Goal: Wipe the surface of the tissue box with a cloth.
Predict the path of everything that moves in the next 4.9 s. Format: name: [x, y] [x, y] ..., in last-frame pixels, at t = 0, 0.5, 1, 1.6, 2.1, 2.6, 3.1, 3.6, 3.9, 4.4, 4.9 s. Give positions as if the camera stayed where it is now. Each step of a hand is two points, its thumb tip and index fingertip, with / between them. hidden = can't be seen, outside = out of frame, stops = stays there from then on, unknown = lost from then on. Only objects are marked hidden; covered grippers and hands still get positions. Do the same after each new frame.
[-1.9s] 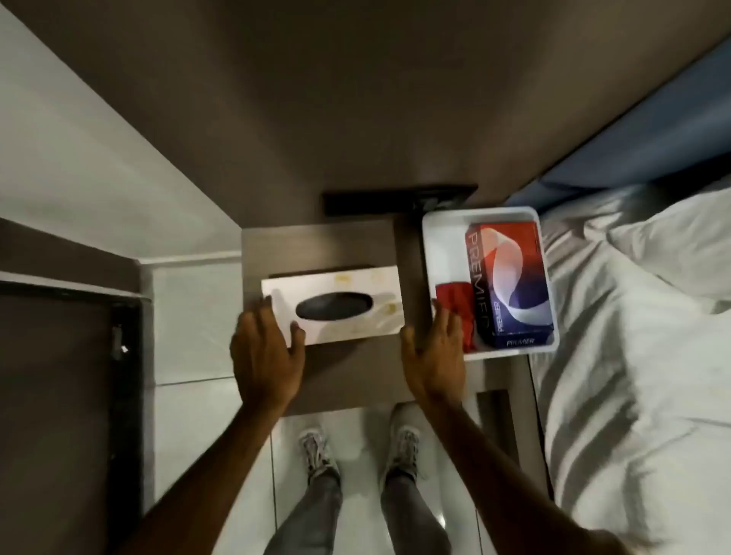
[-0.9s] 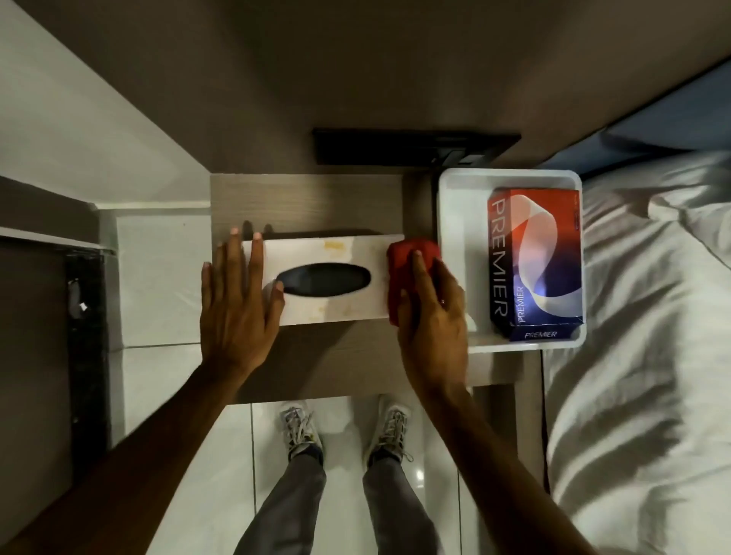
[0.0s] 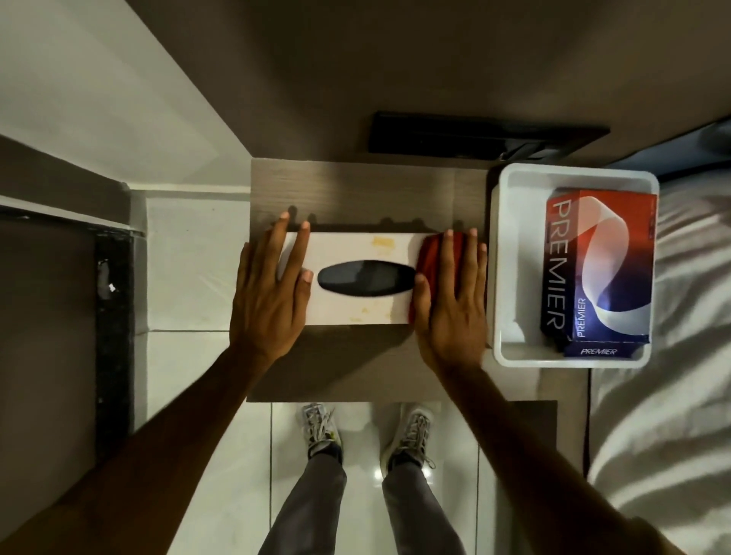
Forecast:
red cloth: [441, 275] [407, 255] [349, 260] [371, 293] [369, 295] [412, 272] [363, 256] [405, 235] [405, 311] [363, 305] [534, 304]
left hand: [304, 269]/[298, 226] [297, 275]/[296, 227] [297, 274]/[291, 228] [295, 272]/[290, 226] [296, 273]/[292, 227] [295, 272]/[290, 226] [294, 274]/[290, 228] [297, 273]/[292, 226] [296, 272]/[291, 227] [297, 273]/[291, 226] [297, 272]/[270, 228]
right hand: [426, 276]/[459, 239] [369, 258]/[408, 219] [323, 287]/[335, 240] [352, 323]/[356, 280] [345, 330]/[345, 283] [384, 296]/[404, 251] [326, 262]/[342, 218] [384, 250]/[403, 213] [376, 328]/[387, 284] [355, 337]/[337, 292] [521, 332]/[558, 295]

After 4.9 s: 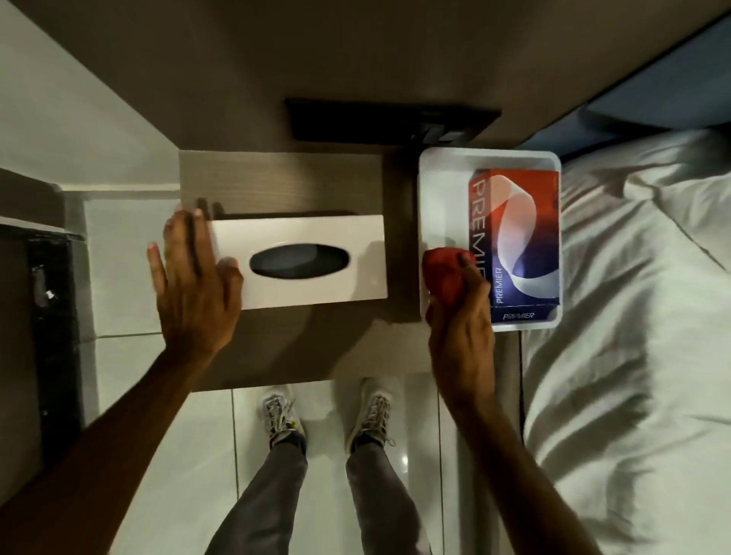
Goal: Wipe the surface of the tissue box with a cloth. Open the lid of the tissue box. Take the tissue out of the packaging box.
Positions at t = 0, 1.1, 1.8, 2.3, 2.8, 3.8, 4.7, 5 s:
white tissue box lid: [299, 261] [299, 262] [298, 262] [300, 258] [305, 260] [297, 344] stops
red and blue Premier tissue carton: [515, 244] [515, 244] [515, 244] [515, 244] [515, 244] [515, 244] [526, 221] [533, 214]
left hand: [226, 258]/[195, 216] [259, 259]/[210, 255] [263, 255]/[215, 247] [262, 250]/[214, 238] [264, 250]/[221, 234] [253, 336]/[197, 323] [578, 315]/[522, 254] [573, 277]/[541, 228]
right hand: [438, 300]/[466, 263] [333, 253]/[389, 236] [335, 253]/[378, 239] [334, 248]/[376, 238] [336, 254]/[381, 246] [354, 313]/[393, 294] [582, 288]/[588, 253] [634, 247]/[627, 242]

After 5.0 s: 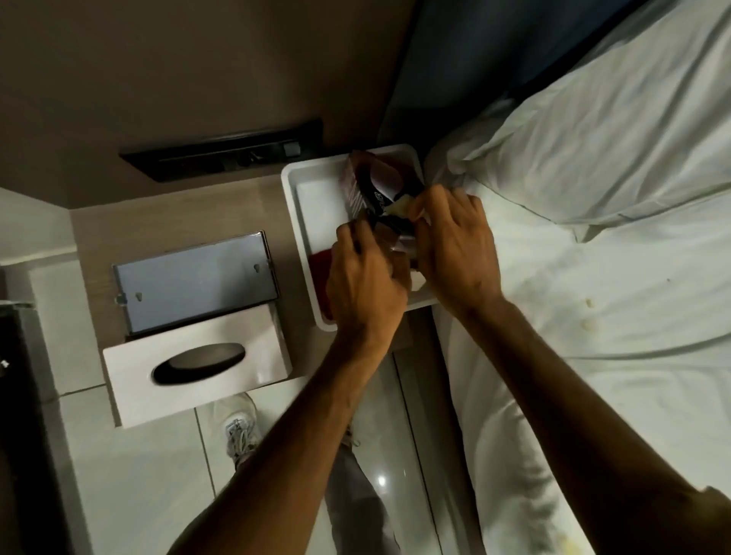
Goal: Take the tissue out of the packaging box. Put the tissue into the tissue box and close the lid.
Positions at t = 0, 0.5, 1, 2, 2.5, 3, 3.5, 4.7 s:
white tissue box lid: [199, 363] [199, 363] [199, 363] [199, 363] [199, 363] [199, 363] [199, 363] [181, 283]
red and blue Premier tissue carton: [386, 204] [405, 212] [404, 208] [385, 221] stops
stack of white tissues: hidden [410, 230] [397, 230] [355, 319] [175, 316] [137, 307] [191, 286] [184, 282]
left hand: [401, 254]/[365, 217] [376, 236]/[380, 186] [373, 229]/[376, 181] [286, 307]/[319, 304] [68, 314]/[121, 301] [19, 310]/[108, 293] [101, 276]/[117, 286] [130, 286]/[91, 280]
right hand: [424, 219]/[421, 215] [443, 235]/[453, 194] [398, 249]/[402, 212] [393, 308]/[381, 268] [209, 305]/[212, 278] [173, 291]/[174, 274] [230, 271]/[247, 257] [211, 269]/[255, 257]

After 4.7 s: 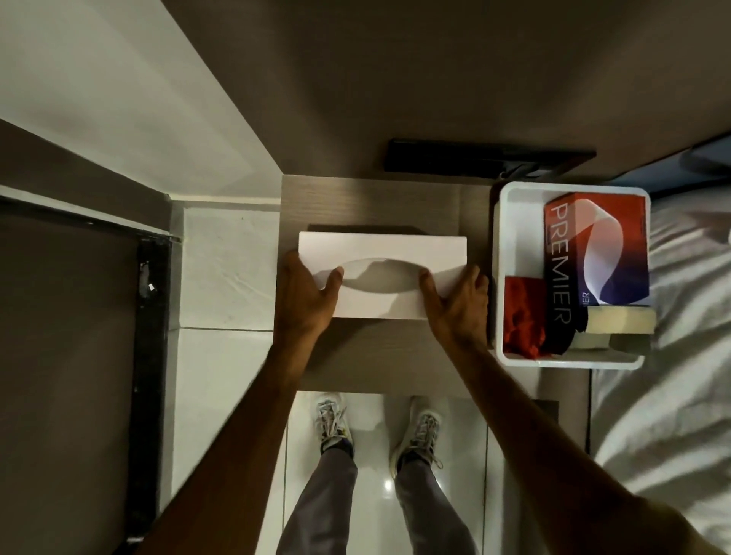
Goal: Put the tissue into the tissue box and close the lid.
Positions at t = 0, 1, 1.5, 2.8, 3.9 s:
stack of white tissues: [383, 277] [383, 277] [383, 277] [365, 277] [379, 279]
left hand: [344, 268]/[303, 250] [344, 263]/[306, 246] [348, 266]/[302, 249] [339, 269]/[303, 257] [332, 293]/[304, 257]
right hand: [423, 272]/[459, 268] [423, 266]/[458, 259] [418, 270]/[456, 264] [375, 283]/[377, 273] [413, 285]/[434, 255]

